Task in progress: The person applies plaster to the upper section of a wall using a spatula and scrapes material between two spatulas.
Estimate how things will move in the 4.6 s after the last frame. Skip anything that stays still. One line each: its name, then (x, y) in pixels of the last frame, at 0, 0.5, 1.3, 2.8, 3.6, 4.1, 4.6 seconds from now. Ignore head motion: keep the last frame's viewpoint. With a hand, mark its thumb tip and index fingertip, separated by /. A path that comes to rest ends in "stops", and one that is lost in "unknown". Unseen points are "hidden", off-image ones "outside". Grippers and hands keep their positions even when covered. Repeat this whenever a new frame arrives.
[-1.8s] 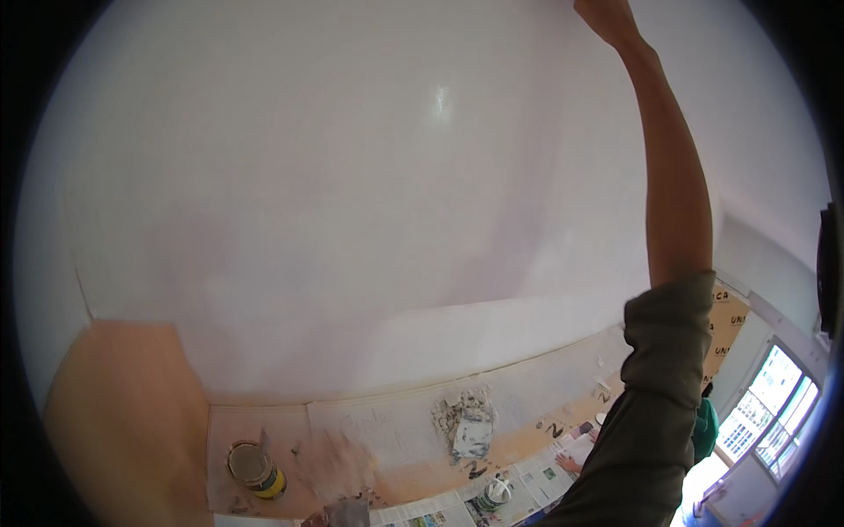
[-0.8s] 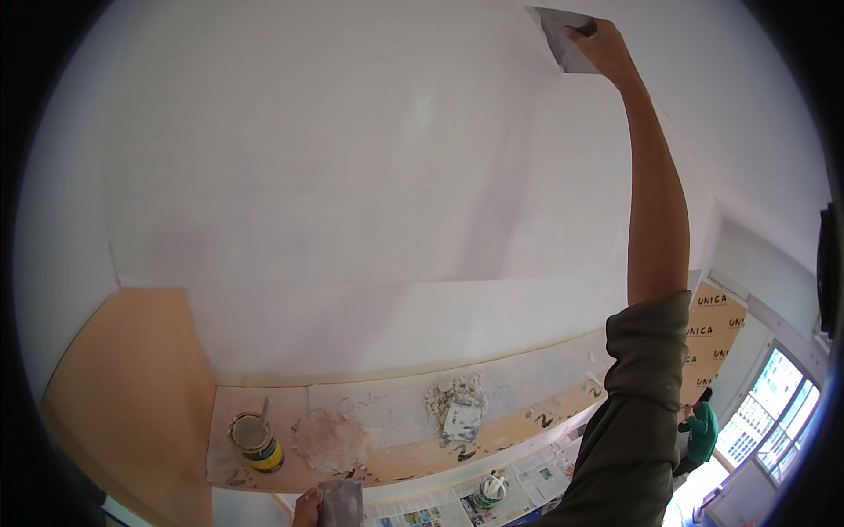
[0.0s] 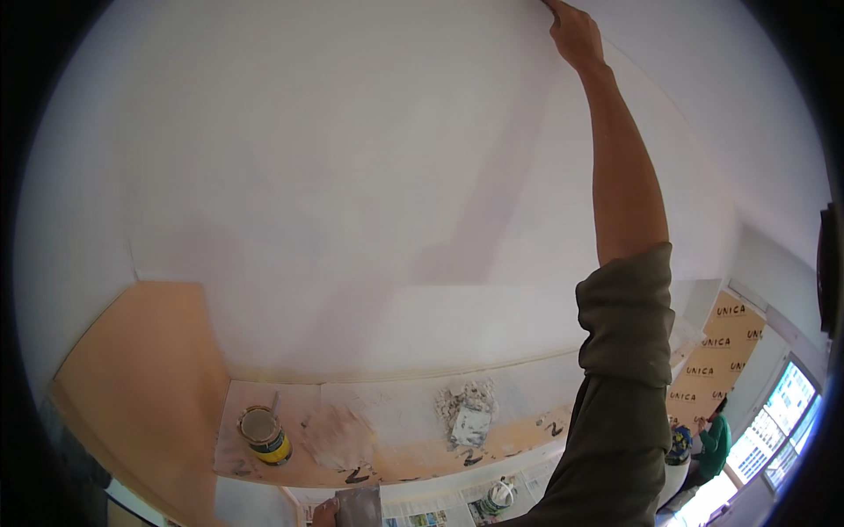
flat steel plastering spatula: (549, 5) (558, 6) (565, 123) (588, 192) (587, 66) (579, 18) (599, 21)
left hand: (333, 497)/(343, 505) (328, 498)/(339, 507) (334, 500)/(344, 509) (345, 484)/(358, 486) (329, 489)/(339, 488) stops
right hand: (563, 12)/outside (557, 4)/outside (575, 114)/(577, 96) (596, 190)/(601, 189) outside outside outside

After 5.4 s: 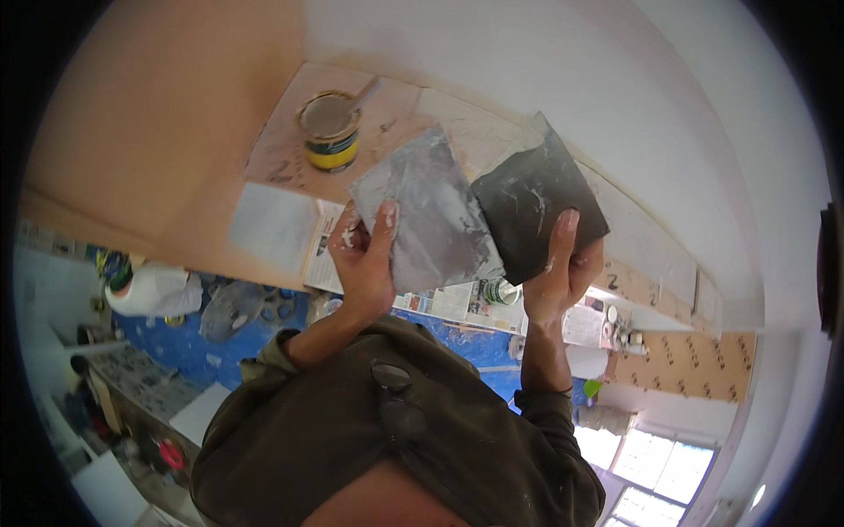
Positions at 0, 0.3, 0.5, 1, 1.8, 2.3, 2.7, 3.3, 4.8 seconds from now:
flat steel plastering spatula: (538, 200) (491, 221) (477, 261) (486, 262) (561, 203) (536, 220) (370, 218) (329, 235) (271, 183)
plaster-smeared steel spatula: (425, 215) (399, 213) (400, 213) (405, 189) (395, 220) (381, 242) (374, 275) (336, 262) (302, 193)
long flat stirring stick: (361, 96) (361, 96) (361, 96) (361, 96) (361, 96) (361, 96) (361, 96) (361, 96) (344, 84)
left hand: (388, 205)/(387, 192) (364, 207)/(363, 200) (363, 204)/(364, 202) (374, 199)/(369, 192) (367, 217)/(370, 220) (367, 235)/(371, 230) (356, 268)/(357, 246) (318, 264)/(315, 272) (287, 197)/(296, 201)
right hand: (568, 217)/(558, 192) (521, 227)/(504, 211) (505, 249)/(491, 254) (518, 244)/(515, 231) (570, 190)/(577, 198) (552, 200)/(547, 195) (374, 199)/(378, 189) (338, 152)/(338, 142) (352, 69)/(350, 81)

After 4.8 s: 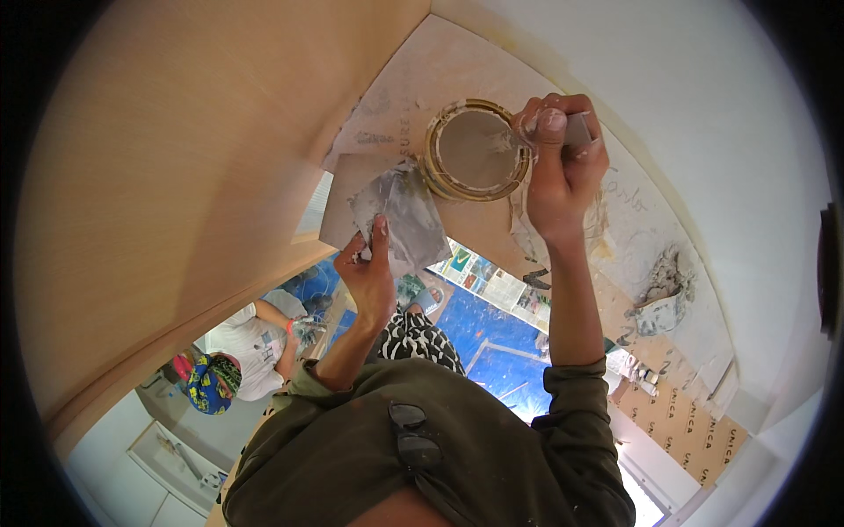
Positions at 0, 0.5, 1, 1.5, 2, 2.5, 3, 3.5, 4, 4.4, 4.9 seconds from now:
flat steel plastering spatula: (359, 195) (356, 190) (353, 188) (348, 180) (345, 179) (347, 178) (322, 177) (335, 135) (474, 110) (564, 174) (532, 153)
plaster-smeared steel spatula: (401, 220) (400, 216) (400, 215) (398, 210) (395, 206) (398, 205) (376, 201) (410, 174) (476, 179) (504, 209) (483, 192)
long flat stirring stick: (530, 134) (511, 125) (527, 121) (501, 117) (520, 124) (514, 122) (537, 136) (587, 109) (621, 235) (597, 303) (616, 320)
left hand: (380, 223)/(391, 227) (371, 216)/(388, 238) (372, 215)/(387, 243) (371, 208)/(387, 237) (371, 206)/(387, 230) (369, 205)/(386, 225) (333, 214)/(357, 218) (381, 171)/(393, 193) (408, 144)/(437, 131) (446, 173)/(470, 160) (426, 174)/(454, 162)
right hand: (547, 108)/(531, 119) (519, 99)/(509, 114) (536, 84)/(523, 110) (496, 85)/(488, 113) (576, 86)/(553, 94) (516, 88)/(513, 109) (626, 110)/(616, 127) (683, 111)/(686, 124) (733, 364)/(719, 337) (655, 440)/(655, 441) (663, 460)/(647, 448)

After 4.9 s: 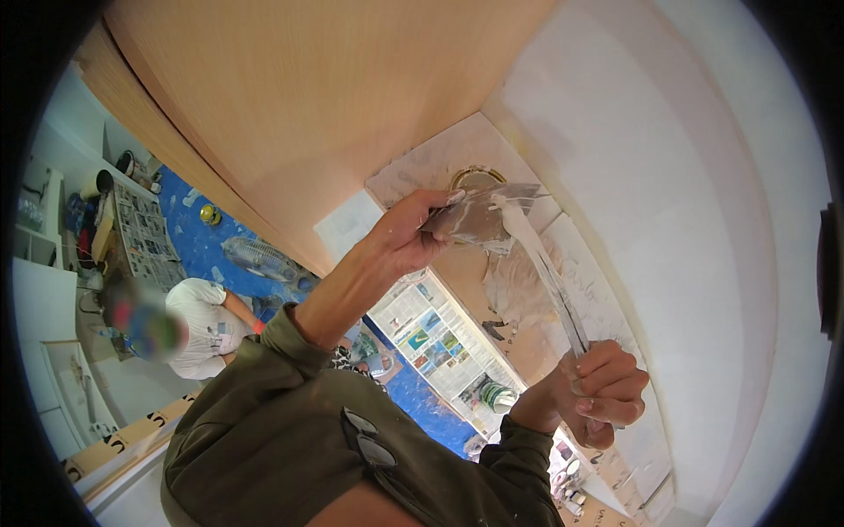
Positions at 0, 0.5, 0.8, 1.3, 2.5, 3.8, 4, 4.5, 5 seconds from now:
flat steel plastering spatula: (514, 200) (479, 158) (488, 151) (510, 158) (502, 244) (521, 414) (502, 421) (438, 421) (511, 446)
plaster-smeared steel spatula: (477, 217) (466, 167) (472, 160) (482, 150) (516, 144) (423, 398) (420, 398) (393, 379) (433, 409)
long flat stirring stick: (551, 281) (518, 219) stops
left hand: (448, 193)/(465, 194) (436, 153)/(457, 158) (445, 136)/(458, 143) (475, 120)/(477, 128) (513, 94)/(519, 113) (467, 357)/(467, 350) (457, 363)/(455, 366) (420, 374)/(416, 383) (451, 381)/(450, 377)
right hand: (602, 413)/(584, 408) (573, 240)/(556, 228) (600, 195)/(573, 173) (519, 141)/(505, 132) (527, 242)/(547, 233) (536, 394)/(553, 357) (507, 404)/(516, 366) (444, 405)/(445, 378) (532, 449)/(540, 434)

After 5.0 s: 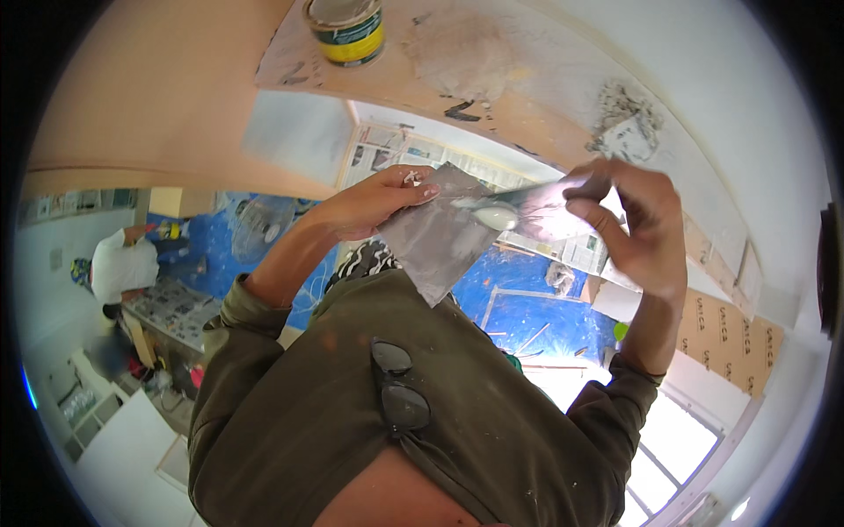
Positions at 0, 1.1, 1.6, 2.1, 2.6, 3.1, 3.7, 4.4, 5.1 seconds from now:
flat steel plastering spatula: (534, 211) (470, 239) (502, 263) (507, 211) (513, 227) (533, 160) (502, 211) (546, 179) (537, 178)
plaster-smeared steel spatula: (442, 231) (425, 194) (463, 186) (461, 211) (463, 171) (454, 210) (443, 181) (468, 210) (470, 203)
left hand: (436, 185)/(442, 186) (442, 172)/(446, 182) (454, 140)/(451, 141) (460, 168)/(468, 180) (449, 129)/(458, 138) (458, 152)/(463, 162) (457, 155)/(458, 166) (466, 157)/(465, 166) (461, 152)/(465, 164)
right hand: (568, 206)/(562, 174) (472, 213)/(490, 207) (497, 289)/(490, 276) (536, 223)/(524, 210) (511, 254)/(504, 242) (547, 144)/(552, 131) (517, 177)/(531, 180) (558, 185)/(552, 171) (560, 208)/(553, 194)

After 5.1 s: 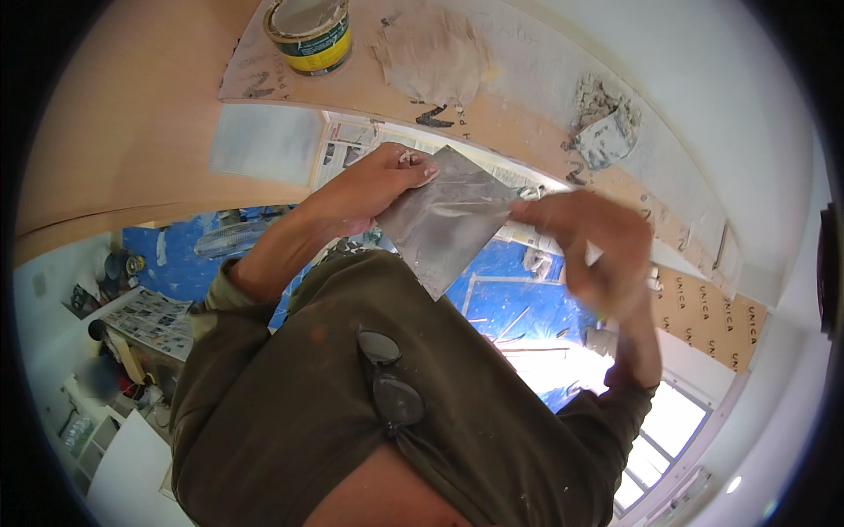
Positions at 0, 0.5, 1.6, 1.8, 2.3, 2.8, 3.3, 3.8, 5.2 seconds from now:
flat steel plastering spatula: (514, 206) (512, 250) (472, 246) (462, 263) (497, 281) (474, 244) (464, 245) (496, 243) hidden
plaster-smeared steel spatula: (444, 219) (460, 194) (414, 210) (409, 204) (440, 229) (436, 280) (411, 267) (404, 227) (428, 123)
left hand: (434, 167)/(438, 178) (437, 166)/(450, 173) (427, 188)/(426, 188) (416, 185)/(417, 190) (440, 192)/(440, 201) (447, 215)/(447, 226) (420, 222)/(430, 230) (377, 201)/(389, 206) (404, 123)/(412, 122)
right hand: (538, 234)/(530, 223) (506, 277)/(506, 272) (472, 211)/(480, 204) (460, 233)/(464, 227) (511, 297)/(504, 297) (505, 229)/(503, 219) (477, 226)/(481, 217) (519, 233)/(514, 209) unknown

